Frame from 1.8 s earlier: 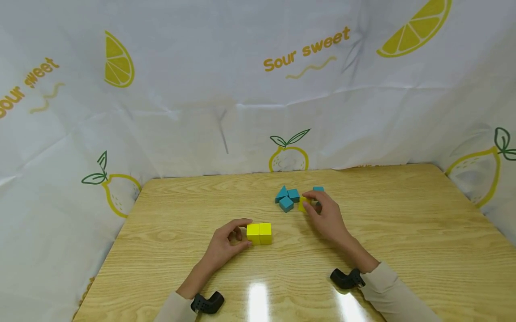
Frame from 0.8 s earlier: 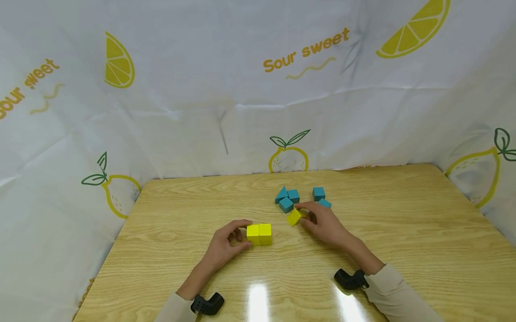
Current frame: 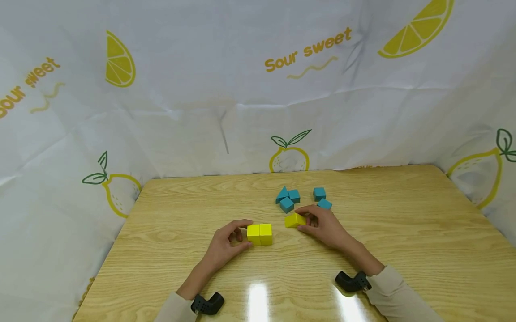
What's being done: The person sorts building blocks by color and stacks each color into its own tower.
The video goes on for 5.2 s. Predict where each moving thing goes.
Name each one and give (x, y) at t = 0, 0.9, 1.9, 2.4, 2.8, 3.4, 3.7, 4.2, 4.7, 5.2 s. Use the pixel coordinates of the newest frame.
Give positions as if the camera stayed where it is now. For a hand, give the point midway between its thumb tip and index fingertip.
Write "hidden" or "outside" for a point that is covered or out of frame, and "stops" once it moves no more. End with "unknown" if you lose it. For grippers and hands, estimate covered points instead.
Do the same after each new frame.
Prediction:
yellow triangular block: (295, 220) (290, 217) (275, 215) (263, 224) (259, 227) stops
left hand: (258, 235) (257, 235) (257, 235) (256, 234) (257, 233) (256, 233) (257, 233) (254, 232) (248, 247) (294, 273)
right hand: (303, 221) (300, 219) (283, 217) (271, 226) (267, 229) (266, 230) (266, 230) (273, 226) (314, 218) (340, 216)

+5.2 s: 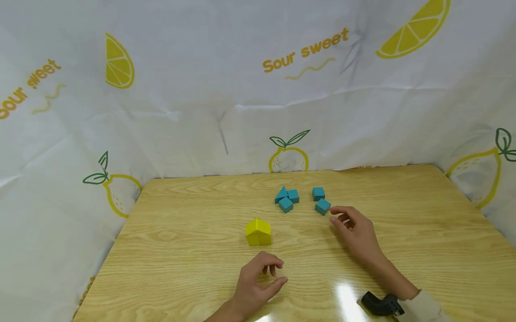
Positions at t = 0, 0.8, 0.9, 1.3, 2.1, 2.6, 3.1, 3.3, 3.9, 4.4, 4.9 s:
teal cube: (322, 207) (321, 208) (321, 208) (319, 209) (313, 225) (306, 235) stops
left hand: (291, 272) (320, 239) (320, 236) (320, 225) (313, 232) (307, 238) stops
right hand: (338, 215) (337, 205) (336, 206) (330, 208) (322, 225) (316, 236) (316, 237) (316, 237) (316, 237) (329, 210) (331, 196)

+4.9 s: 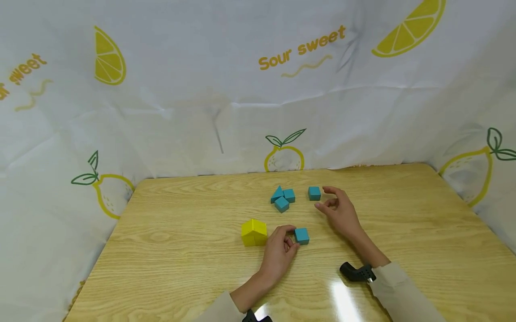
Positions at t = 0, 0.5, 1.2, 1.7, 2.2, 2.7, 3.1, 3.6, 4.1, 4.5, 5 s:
teal cube: (314, 193) (314, 193) (313, 195) (314, 202) (316, 214) (314, 226) (314, 231) stops
right hand: (327, 195) (324, 191) (323, 196) (324, 201) (327, 213) (325, 226) (324, 231) (323, 235) stops

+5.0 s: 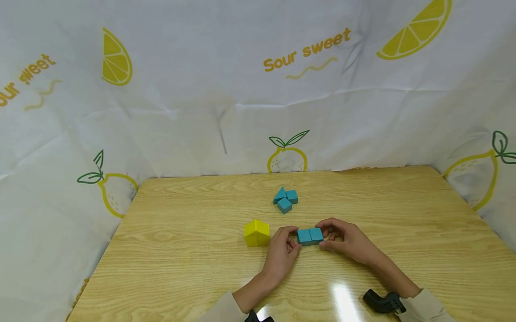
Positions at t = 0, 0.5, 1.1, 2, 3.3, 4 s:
teal cube: (285, 205) (285, 205) (285, 205) (287, 207) (301, 211) (310, 214)
right hand: (326, 236) (328, 222) (307, 210) (294, 207) (311, 212) (322, 215)

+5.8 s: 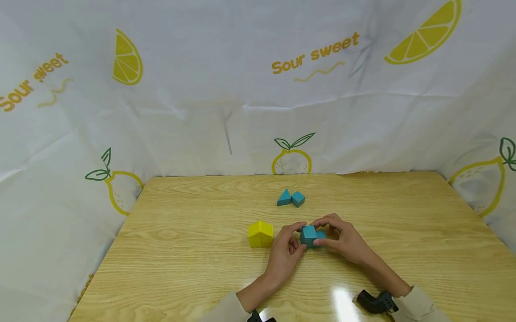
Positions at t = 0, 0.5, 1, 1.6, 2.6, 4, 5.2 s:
right hand: (321, 235) (320, 234) (321, 234) (321, 231) (323, 209) (306, 201) (316, 203)

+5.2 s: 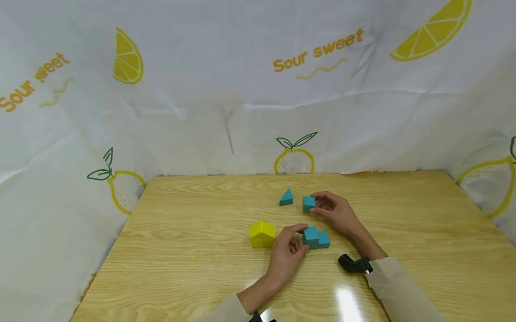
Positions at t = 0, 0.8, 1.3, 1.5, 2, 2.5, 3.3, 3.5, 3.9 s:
teal cube: (309, 204) (319, 216) (325, 227) (325, 229) (326, 234) stops
right hand: (319, 204) (331, 217) (336, 227) (337, 229) stops

